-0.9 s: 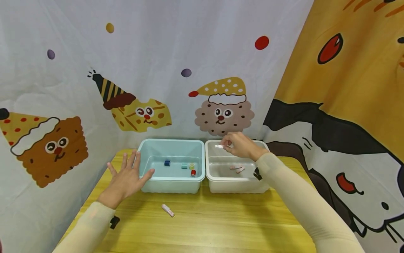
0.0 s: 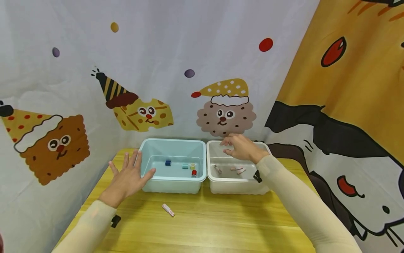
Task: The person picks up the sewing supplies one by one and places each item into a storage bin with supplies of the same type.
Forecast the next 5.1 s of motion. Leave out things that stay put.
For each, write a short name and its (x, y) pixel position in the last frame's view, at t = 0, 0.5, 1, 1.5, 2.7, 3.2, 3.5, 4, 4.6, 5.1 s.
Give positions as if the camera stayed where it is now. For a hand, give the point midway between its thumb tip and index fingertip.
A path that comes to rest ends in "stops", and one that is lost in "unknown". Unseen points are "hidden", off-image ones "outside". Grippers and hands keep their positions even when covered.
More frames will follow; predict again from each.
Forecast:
right hand: (223, 148) (224, 150) (225, 154) (225, 160) (216, 179) (209, 188) (204, 193) (196, 200) (184, 208) (176, 213)

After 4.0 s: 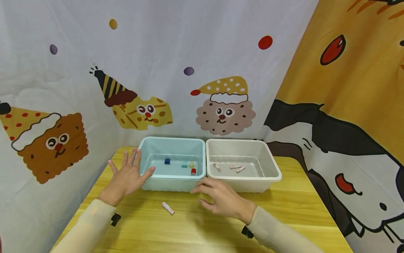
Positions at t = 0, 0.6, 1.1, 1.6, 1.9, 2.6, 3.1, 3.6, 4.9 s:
small white and pink tube: (168, 208) (168, 208) (168, 208) (168, 208) (168, 208) (169, 209) (171, 211) (172, 211) (195, 196)
right hand: (196, 199) (184, 206) (176, 211) (169, 211) (168, 210) (167, 214) (169, 216) (170, 216) (195, 201)

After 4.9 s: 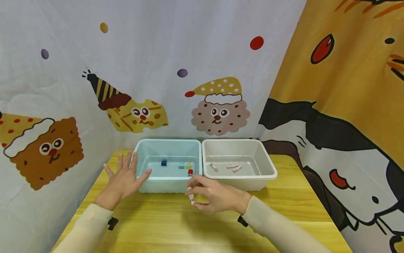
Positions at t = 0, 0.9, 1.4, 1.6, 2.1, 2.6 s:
small white and pink tube: (191, 197) (226, 163) (237, 154) (241, 151) (246, 148) (249, 146)
right hand: (191, 202) (226, 166) (236, 156) (240, 153) (246, 149) (249, 147)

